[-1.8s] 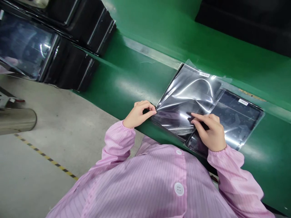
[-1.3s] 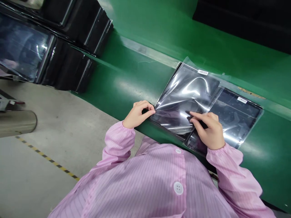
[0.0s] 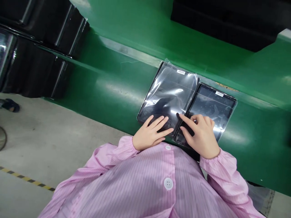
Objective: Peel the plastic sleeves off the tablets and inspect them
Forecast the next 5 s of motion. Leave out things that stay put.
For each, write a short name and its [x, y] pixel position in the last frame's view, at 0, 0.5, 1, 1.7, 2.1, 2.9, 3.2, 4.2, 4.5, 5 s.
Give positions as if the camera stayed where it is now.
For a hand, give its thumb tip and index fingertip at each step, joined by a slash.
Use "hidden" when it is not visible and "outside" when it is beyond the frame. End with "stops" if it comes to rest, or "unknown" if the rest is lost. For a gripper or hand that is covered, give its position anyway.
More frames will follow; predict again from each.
clear plastic sleeve with white label: [169, 98] [171, 100] [166, 102] [166, 101] [165, 99] [163, 96] [168, 98] stops
left hand: [163, 137]/[172, 130] [172, 104]/[178, 93] [167, 71]/[163, 60] [159, 86]/[160, 60] [150, 99]/[155, 79] [146, 105]/[154, 96] [164, 118]/[173, 107] [171, 75]/[168, 60] [177, 88]/[174, 71] [180, 143]/[185, 131]
right hand: [181, 126]/[176, 117] [186, 106]/[183, 99] [189, 85]/[193, 75] [191, 82]/[187, 76] [179, 65]/[176, 55] [185, 64]/[183, 61] [192, 87]/[197, 72] [189, 94]/[188, 82] [226, 106]/[227, 93] [219, 122]/[226, 108]

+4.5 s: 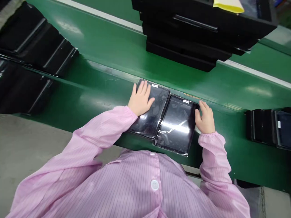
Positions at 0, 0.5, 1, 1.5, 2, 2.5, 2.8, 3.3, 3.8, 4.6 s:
clear plastic sleeve with white label: [176, 124] [176, 124] [180, 121] [171, 117] [169, 118] [176, 122] [177, 124] [172, 121] [150, 134] [175, 126]
left hand: [154, 99]/[151, 86] [160, 147]/[164, 135] [164, 139]/[163, 141] [152, 138]/[151, 143] [154, 139]/[152, 144] [155, 138]/[155, 141] [157, 134]/[156, 115] [156, 137]/[156, 115] [156, 137]/[157, 115] [142, 115]/[131, 106]
right hand: [193, 110]/[193, 100] [190, 124]/[195, 112] [198, 136]/[199, 126] [200, 137]/[197, 131] [191, 140]/[199, 124] [195, 135]/[190, 128] [184, 134]/[187, 125] [178, 130]/[181, 114] [171, 158]/[158, 154] [188, 135]/[188, 132]

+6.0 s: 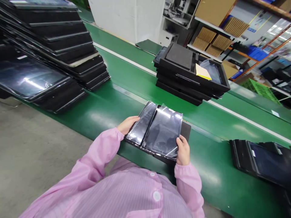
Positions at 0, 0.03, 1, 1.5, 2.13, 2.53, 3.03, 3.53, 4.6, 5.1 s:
black tablet: [143, 124] [142, 124] [191, 116] [189, 117] [200, 123] [200, 119] [202, 123] [208, 122] [212, 118] [212, 119]
black tablet: hidden hidden [189, 123] [185, 124] [192, 123] [193, 120] [195, 123] [198, 122] [201, 119] [200, 120]
clear plastic sleeve with white label: hidden hidden [189, 124] [186, 125] [192, 122] [193, 118] [194, 121] [199, 120] [202, 117] [200, 118]
left hand: [144, 119]/[143, 120] [144, 119]/[143, 120] [170, 120]/[167, 114] [171, 113]/[168, 114] [202, 97]/[195, 108] [202, 95]/[200, 104] [206, 97]/[207, 104] [208, 98]/[207, 104] unknown

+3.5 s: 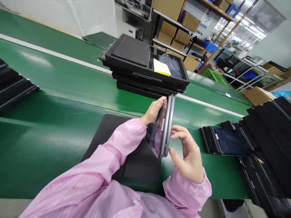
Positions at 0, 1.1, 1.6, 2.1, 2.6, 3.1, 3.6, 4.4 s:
black tablet: [168, 127] [168, 124] [168, 125] [168, 131] [170, 132] [181, 131] [181, 137] [182, 146]
black tablet: [161, 127] [161, 124] [161, 125] [161, 131] [161, 132] [168, 131] [169, 136] [169, 144]
clear plastic sleeve with white label: [159, 127] [159, 124] [158, 125] [159, 131] [160, 132] [168, 131] [168, 136] [168, 144]
right hand: [170, 147]/[171, 141] [167, 153]/[167, 139] [167, 154]/[169, 141] [163, 159]/[171, 147] [171, 154]/[175, 145] [185, 150]/[188, 128] [182, 145]/[182, 132] [178, 152]/[179, 130]

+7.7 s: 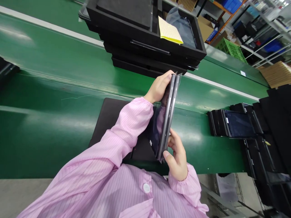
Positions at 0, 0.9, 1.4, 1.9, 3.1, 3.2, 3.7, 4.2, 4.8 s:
black tablet: [169, 117] [167, 115] [169, 117] [171, 120] [177, 139] [175, 139] [174, 143] [174, 145] [178, 153]
black tablet: [162, 117] [161, 115] [163, 116] [164, 120] [170, 138] [168, 139] [167, 143] [167, 144] [170, 151]
clear plastic sleeve with white label: [161, 117] [159, 115] [161, 116] [163, 120] [168, 138] [166, 138] [165, 143] [165, 144] [168, 151]
left hand: [172, 72]/[174, 83] [168, 72]/[171, 83] [171, 73]/[173, 84] [174, 74]/[176, 85] [197, 92]/[197, 98] [195, 92]/[198, 99] [182, 123]/[199, 102] [183, 124]/[197, 107] [189, 122]/[198, 115]
right hand: [165, 149]/[167, 127] [167, 143]/[166, 124] [168, 135]/[169, 131] [173, 112]/[177, 123] [187, 119]/[190, 128] [186, 119]/[188, 130] [182, 122]/[187, 132] [185, 120]/[186, 136] [193, 120]/[188, 142]

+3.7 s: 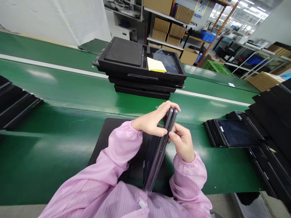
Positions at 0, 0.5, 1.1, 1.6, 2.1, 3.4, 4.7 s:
black tablet: [161, 151] [161, 153] [164, 159] [165, 158] [167, 123] [163, 121] [166, 126]
black tablet: [155, 151] [155, 153] [157, 158] [156, 157] [159, 125] [157, 121] [159, 127]
clear plastic sleeve with white label: [153, 151] [153, 153] [155, 158] [154, 156] [158, 125] [155, 122] [157, 127]
left hand: [167, 133]/[178, 113] [168, 133]/[177, 117] [172, 131]/[178, 124] [170, 127]/[179, 119] [154, 85]/[158, 98] [151, 88]/[158, 99] [158, 92]/[164, 102]
right hand: [167, 132]/[173, 140] [169, 130]/[172, 145] [173, 128]/[175, 149] [161, 137]/[171, 141] [158, 138]/[163, 146] [168, 147]/[169, 147] [170, 146]/[174, 152]

